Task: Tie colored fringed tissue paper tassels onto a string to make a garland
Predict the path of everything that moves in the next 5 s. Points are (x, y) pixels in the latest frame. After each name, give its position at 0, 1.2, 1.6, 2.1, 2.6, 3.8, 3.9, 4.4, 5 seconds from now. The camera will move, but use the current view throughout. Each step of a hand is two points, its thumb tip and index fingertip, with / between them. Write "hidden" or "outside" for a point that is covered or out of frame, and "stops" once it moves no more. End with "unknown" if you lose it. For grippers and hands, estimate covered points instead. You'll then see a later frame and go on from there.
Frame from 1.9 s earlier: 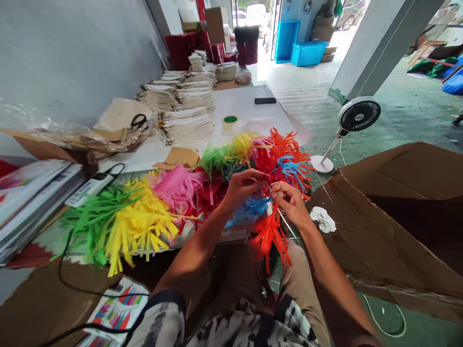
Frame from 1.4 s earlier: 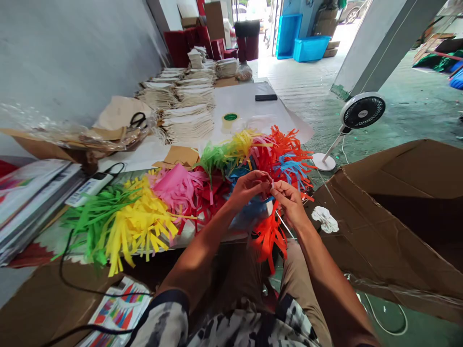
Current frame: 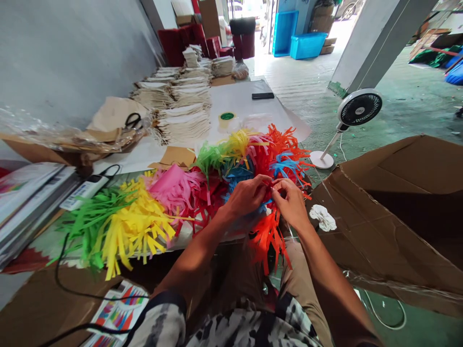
blue paper tassel: (250, 218) (251, 207) (251, 208) (251, 210) (252, 211) (248, 219) stops
pink paper tassel: (258, 143) (258, 143) (255, 142) (254, 154) (255, 158) (266, 186) (264, 189) (260, 193) (258, 194)
thin white threading needle: (290, 229) (282, 215) (282, 215) (283, 220) (283, 221) hidden hidden hidden hidden
left hand: (267, 190)/(272, 183) (250, 148)/(253, 147) (244, 120)/(243, 130) (250, 146)/(249, 135) (254, 184)/(252, 186) (280, 174)/(276, 172) (279, 174)/(274, 174) (274, 178)/(268, 178) (269, 180)/(262, 179)
right hand: (273, 189)/(273, 194) (275, 184)/(274, 188) (274, 185)/(274, 189) (274, 186)/(274, 190) (273, 187)/(273, 190) (274, 186)/(272, 189) (273, 187)/(270, 188) (269, 190)/(265, 190) (266, 190)/(263, 191)

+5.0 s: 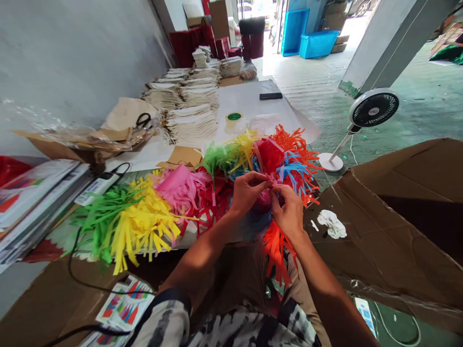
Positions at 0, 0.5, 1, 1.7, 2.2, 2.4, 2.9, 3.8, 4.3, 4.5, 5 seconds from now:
orange-red tassel garland on white string: (277, 243) (276, 244) (278, 242) (278, 240) (277, 240) (277, 240) (277, 240) (278, 240) (278, 242) (278, 242) (291, 236)
blue paper tassel: (255, 223) (255, 224) (257, 225) (262, 223) (261, 222) (261, 222) (261, 221) (261, 220) (260, 222) (259, 225) (275, 223)
pink paper tassel: (264, 197) (262, 199) (263, 199) (263, 197) (266, 198) (266, 198) (268, 199) (269, 201) (270, 199) (270, 201) (280, 200)
thin white threading needle: hidden hidden hidden (288, 223) (288, 228) (288, 228) (289, 229) (290, 230) (291, 232) (290, 232) (295, 185)
left hand: (276, 183)/(269, 182) (266, 184)/(263, 183) (264, 187)/(262, 185) (267, 176)/(265, 183) (268, 180)/(265, 184) (270, 183)/(266, 185) (274, 191)/(274, 184) (276, 186)/(278, 186) (273, 182)/(272, 185) (275, 184)/(276, 185) (278, 209)/(269, 207)
right hand: (272, 193)/(269, 193) (270, 193)/(267, 196) (269, 192)/(268, 194) (273, 193)/(274, 197) (273, 196)/(274, 202) (272, 196)/(271, 200) (276, 193)/(276, 200) (278, 193)/(279, 200) (278, 193)/(278, 193) (277, 191)/(276, 188) (301, 184)/(299, 184)

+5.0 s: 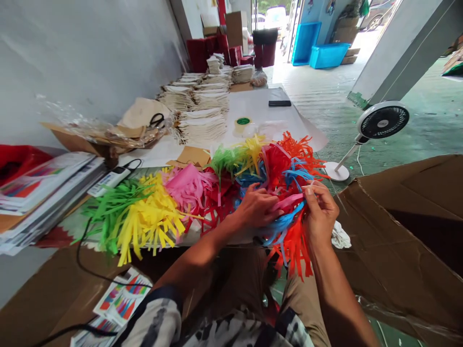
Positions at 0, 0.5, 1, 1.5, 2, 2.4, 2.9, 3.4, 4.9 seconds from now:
orange-red tassel garland on white string: (295, 241) (292, 241) (291, 243) (289, 246) (288, 247) (287, 249) (287, 249) (292, 241) (287, 248)
blue paper tassel: (279, 227) (271, 230) (270, 233) (270, 234) (270, 234) (269, 236) (267, 237) (271, 232) (268, 237)
pink paper tassel: (285, 204) (267, 206) (265, 208) (263, 210) (273, 212) (272, 212) (270, 213) (265, 208) (270, 215)
yellow paper tassel: (252, 151) (254, 147) (250, 159) (238, 159) (270, 198) (268, 198) (266, 200) (229, 149) (269, 199)
left hand: (282, 213)/(274, 211) (255, 162)/(259, 163) (256, 152)/(258, 147) (234, 134)/(236, 126) (277, 197)/(275, 197) (279, 196)/(276, 195) (277, 191)/(271, 192) (242, 140)/(241, 135) (283, 194)/(282, 192)
right hand: (308, 190)/(305, 190) (303, 187)/(300, 189) (294, 189)/(291, 191) (293, 191)/(290, 192) (285, 190)/(282, 191) (282, 191)/(279, 192) (281, 191)/(278, 192) (297, 186)/(294, 187) (284, 188)/(283, 185)

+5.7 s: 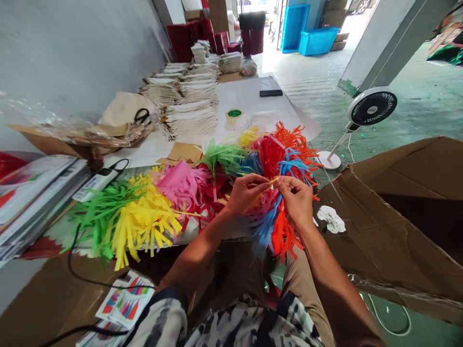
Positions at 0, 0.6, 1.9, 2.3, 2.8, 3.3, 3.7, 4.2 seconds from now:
pink paper tassel: (265, 205) (265, 206) (263, 208) (263, 210) (262, 210) (264, 214) stops
yellow paper tassel: (260, 193) (259, 193) (258, 191) (258, 193) (256, 199) (255, 196) (245, 202) (245, 204)
light green paper tassel: (222, 156) (222, 156) (222, 156) (222, 156) (222, 156) (222, 156) (220, 157) (210, 159)
left hand: (272, 185)/(269, 184) (270, 186)/(265, 185) (263, 178)/(258, 180) (267, 183)/(263, 186) (271, 180)/(265, 175) (275, 191)/(272, 171) (217, 176)/(223, 179) (201, 151)/(205, 150)
right hand: (276, 180)/(274, 180) (272, 181)/(271, 183) (269, 184)/(279, 176) (269, 184)/(278, 176) (268, 186)/(275, 178) (274, 182)/(273, 185) (282, 179)/(280, 183) (277, 180)/(276, 183)

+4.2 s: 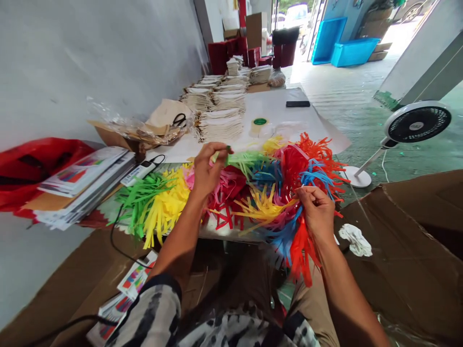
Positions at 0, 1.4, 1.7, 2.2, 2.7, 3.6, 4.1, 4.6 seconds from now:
orange-red tassel garland on white string: (302, 245) (302, 246) (301, 247) (303, 245) (304, 244) (296, 240) (272, 238) (275, 239)
blue paper tassel: (284, 237) (284, 237) (283, 238) (285, 238) (285, 238) (275, 232) (284, 213) (301, 222)
yellow paper tassel: (264, 208) (271, 215) (273, 216) (271, 215) (274, 215) (257, 227) (278, 222) (300, 218)
light green paper tassel: (239, 162) (276, 193) (278, 194) (277, 195) (275, 201) (259, 196) (248, 199) (261, 202)
thin white threading needle: hidden hidden hidden hidden hidden (305, 217) (363, 184) (378, 202)
left hand: (231, 154)/(234, 153) (290, 190)/(287, 191) (293, 193)/(286, 191) (288, 187)/(283, 190) (291, 187)/(285, 192) (306, 209)/(298, 194) (283, 217)/(281, 217) (297, 229)/(297, 218)
right hand: (299, 189)/(297, 192) (294, 190)/(290, 191) (293, 188)/(291, 190) (288, 191)/(296, 175) (289, 194)/(296, 177) (298, 191)/(297, 193) (340, 193)/(337, 194) (372, 199)/(374, 207)

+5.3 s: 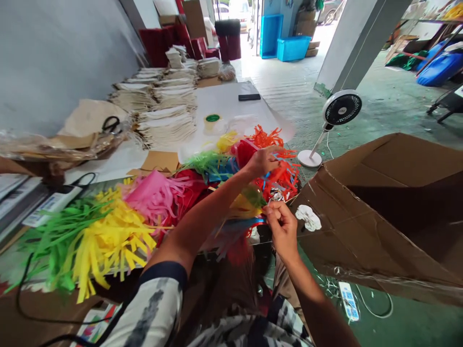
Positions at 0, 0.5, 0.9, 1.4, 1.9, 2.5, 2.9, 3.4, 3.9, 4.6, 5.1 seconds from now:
pink paper tassel: (224, 227) (227, 227) (228, 235) (227, 241) hidden hidden hidden hidden hidden hidden hidden
yellow paper tassel: (243, 205) (249, 210) (245, 207) (232, 212) (242, 213) (242, 214) (241, 214) (240, 215) (238, 217) (240, 216) (242, 214)
light green paper tassel: (251, 196) (240, 186) (252, 195) (243, 197) (248, 201) (245, 202) (246, 200) (245, 205) (243, 205) (246, 203) (249, 205)
orange-red paper tassel: (277, 166) (286, 185) (281, 172) (233, 157) (246, 189) (243, 189) (243, 187) (240, 190) (236, 192) (243, 192) (250, 193)
thin white threading needle: (269, 202) (269, 200) (270, 199) (270, 197) hidden hidden hidden hidden (250, 188) hidden hidden
left hand: (280, 168)/(284, 161) (285, 193)/(283, 199) (292, 173)/(291, 172) (227, 137)/(225, 135) (257, 189)/(256, 186) (252, 187)/(251, 186) (253, 186)/(251, 187) (247, 185)/(245, 187) (246, 182)/(243, 185) (253, 185)/(251, 187) (259, 184)/(260, 181)
right hand: (268, 208)/(266, 213) (268, 207)/(266, 213) (268, 208)/(266, 212) (269, 204)/(267, 206) (260, 185)/(261, 184) (256, 184)/(256, 185) (255, 185)/(254, 185) (255, 184)/(255, 187) (251, 189)/(252, 198) (253, 193)/(255, 199) (256, 191)/(257, 195)

